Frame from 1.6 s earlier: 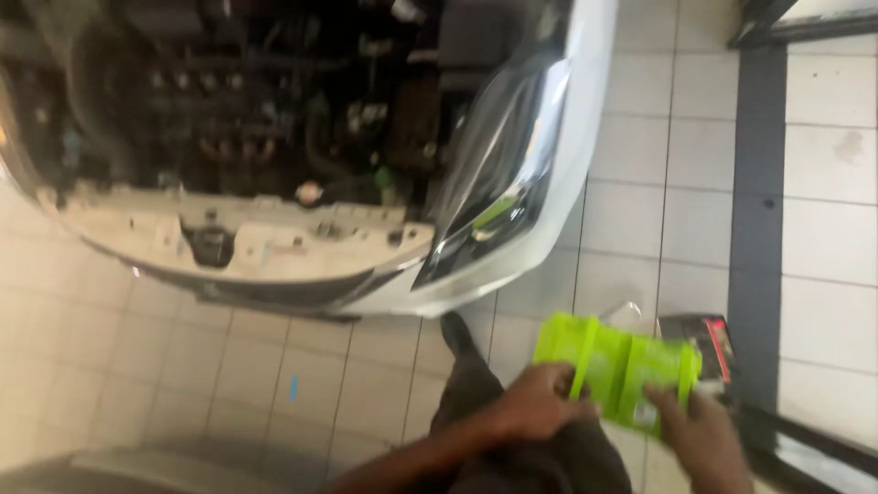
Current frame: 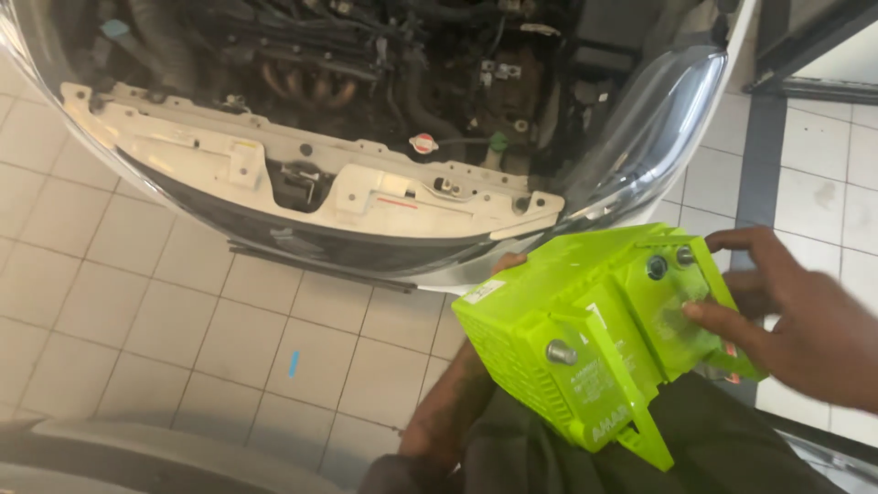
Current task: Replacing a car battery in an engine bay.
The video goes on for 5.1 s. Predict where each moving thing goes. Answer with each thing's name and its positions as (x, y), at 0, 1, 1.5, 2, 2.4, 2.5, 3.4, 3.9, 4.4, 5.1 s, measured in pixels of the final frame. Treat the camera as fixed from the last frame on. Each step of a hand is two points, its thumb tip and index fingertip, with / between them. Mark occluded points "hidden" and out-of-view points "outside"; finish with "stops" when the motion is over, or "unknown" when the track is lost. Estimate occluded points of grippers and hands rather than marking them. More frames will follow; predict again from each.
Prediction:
green car battery: (604, 336) (618, 126) (540, 9) (505, 31) (483, 26) (483, 26) (488, 45) (497, 38) (503, 47) (492, 58)
left hand: (517, 223)/(545, 236) (598, 236)/(595, 242) (575, 52)/(532, 54) (545, 32)/(510, 60) (538, 9)/(500, 40) (536, 14)/(497, 47) (535, 32)/(498, 64) (534, 31)/(500, 71) (549, 33)/(508, 54) (522, 105)/(469, 93)
right hand: (685, 321)/(712, 260) (643, 120)/(674, 127) (570, 8)/(590, 18) (536, 36)/(549, 44) (516, 23)/(525, 36) (512, 23)/(520, 34) (509, 43)/(519, 40) (517, 54)/(504, 37) (516, 56)/(508, 47) (500, 58)/(512, 32)

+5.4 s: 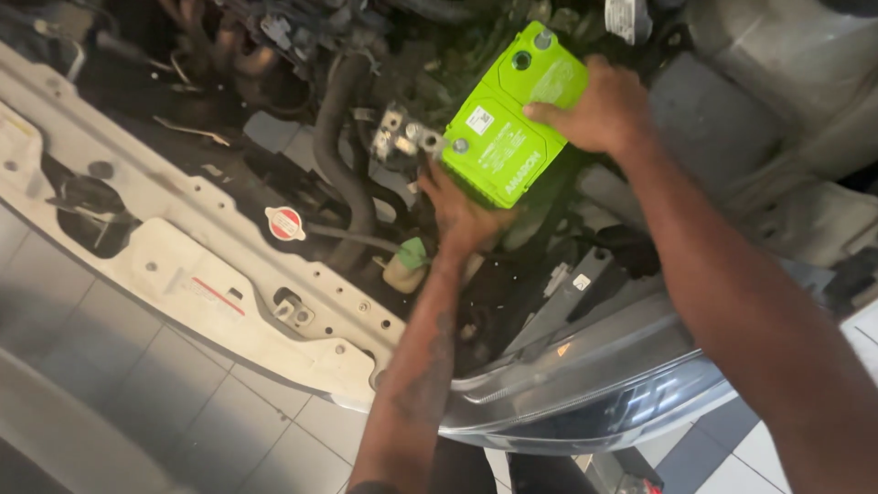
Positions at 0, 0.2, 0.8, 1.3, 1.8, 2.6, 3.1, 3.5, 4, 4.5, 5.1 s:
green car battery: (516, 117) (516, 118) (515, 116) (511, 120) (522, 130) (502, 83) stops
positive terminal clamp with fuse block: (406, 136) (406, 136) (406, 136) (406, 136) (406, 136) (408, 111) (417, 113) (446, 129) (439, 129) (444, 137) (436, 135)
left hand: (521, 208)/(431, 154) (517, 201)/(433, 149) (514, 201)/(429, 148) (515, 198)/(431, 146) (431, 212)/(392, 166) (427, 151)/(421, 97) (434, 149)/(422, 100) (451, 100)/(442, 101) (432, 110)/(420, 100) (442, 101)/(433, 95) (475, 60)/(467, 50)
right hand: (531, 115)/(597, 67) (533, 119)/(586, 84) (533, 120)/(589, 70) (529, 124)/(588, 71) (539, 132)/(588, 74) (426, 146)/(447, 108) (440, 147)/(455, 117) (457, 152)/(467, 127) (455, 159)/(459, 131) (450, 160)/(462, 132) (542, 139)/(587, 114)

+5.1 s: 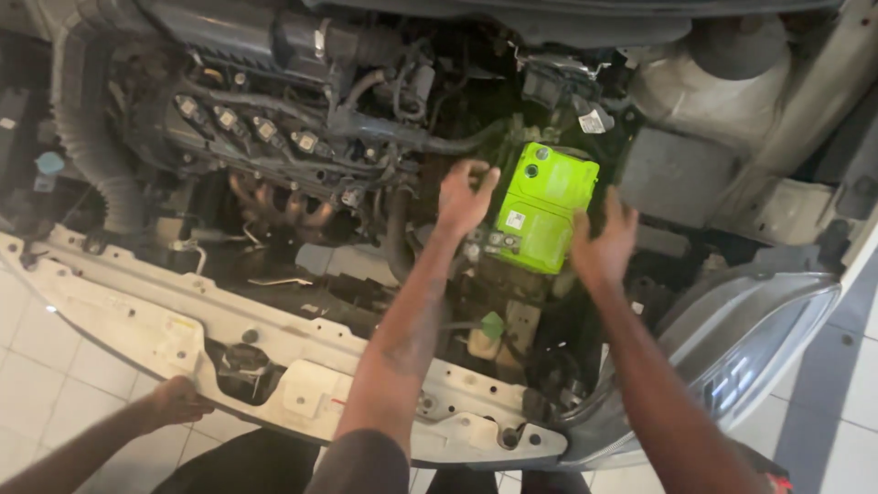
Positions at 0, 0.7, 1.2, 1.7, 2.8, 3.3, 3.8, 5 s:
left hand: (502, 180)/(488, 170) (518, 188)/(490, 190) (503, 158)/(507, 114) (506, 162)/(509, 116) (502, 129)/(498, 119) (503, 115)/(504, 112) (512, 120)/(518, 119) (515, 137)/(532, 131)
right hand: (570, 217)/(598, 191) (562, 187)/(590, 164) (547, 148)/(549, 118) (538, 155)/(539, 129) (533, 150)/(536, 133) (529, 150)/(535, 131) (528, 150)/(535, 133) (533, 145)/(543, 147)

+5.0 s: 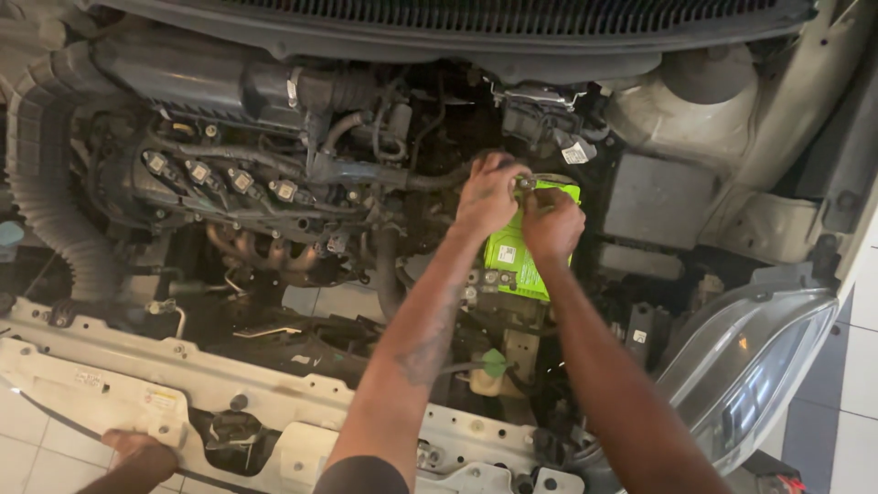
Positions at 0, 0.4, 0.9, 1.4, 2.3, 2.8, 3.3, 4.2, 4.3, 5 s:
positive terminal clamp with fuse block: (488, 281) (488, 281) (503, 297) (518, 312) hidden hidden hidden hidden hidden hidden
negative terminal clamp with cable: (525, 184) (495, 208) stops
left hand: (509, 182)/(526, 175) (499, 202)/(503, 174) (503, 283)/(502, 270) (504, 289)/(514, 282) outside outside outside outside outside outside
right hand: (529, 190)/(539, 191) (532, 203)/(542, 196) (515, 297)/(521, 291) (518, 302)/(525, 295) outside outside outside outside outside outside

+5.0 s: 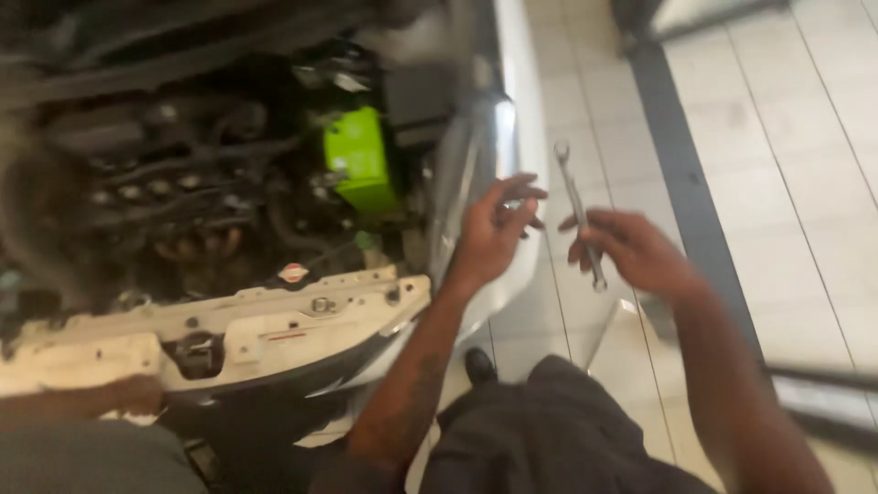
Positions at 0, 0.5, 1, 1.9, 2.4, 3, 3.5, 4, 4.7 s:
silver ring spanner: (580, 217) (462, 214) (414, 192) (386, 177) (370, 169) (395, 177) (363, 171) (348, 173) (398, 166)
left hand: (532, 209)/(531, 183) (395, 191)/(394, 170) (337, 172)/(342, 175) (342, 189)/(350, 189) (355, 192)/(359, 190) (347, 186)/(351, 188) (368, 198)/(372, 194) (385, 193)/(384, 188) (359, 186)/(366, 186)
right hand: (583, 231)/(563, 232) (445, 202)/(437, 224) (370, 174)/(367, 192) (340, 174)/(345, 173) (319, 177)/(323, 171) (342, 174)/(340, 175) (319, 178)/(323, 176) (318, 188)/(324, 184) (339, 171)/(343, 170)

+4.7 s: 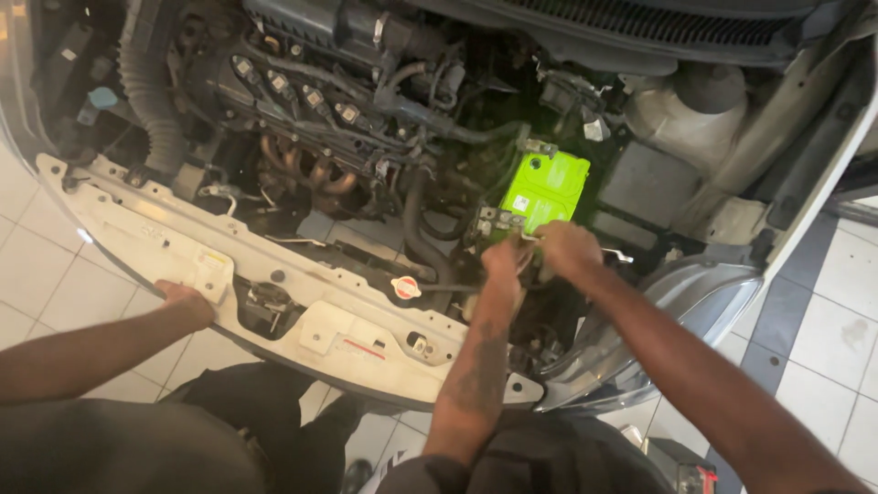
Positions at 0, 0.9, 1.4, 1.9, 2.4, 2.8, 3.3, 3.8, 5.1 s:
silver ring spanner: (576, 247) (538, 231) (579, 245) (575, 243) (578, 253) (576, 255) (572, 253) (574, 257) (595, 257)
left hand: (517, 232)/(522, 234) (532, 244)/(533, 232) (518, 231)/(525, 236) (517, 236)/(524, 236) (518, 236)/(522, 237) (523, 238)/(525, 238) (519, 235)/(519, 236) (516, 240)/(519, 240) (522, 235)/(526, 250)
right hand: (537, 242)/(536, 236) (506, 248)/(512, 241) (539, 240)/(537, 231) (538, 238)/(534, 238) (541, 245)/(538, 246) (542, 250)/(543, 242) (538, 247)/(533, 236) (538, 247)/(532, 241) (553, 255)/(546, 245)

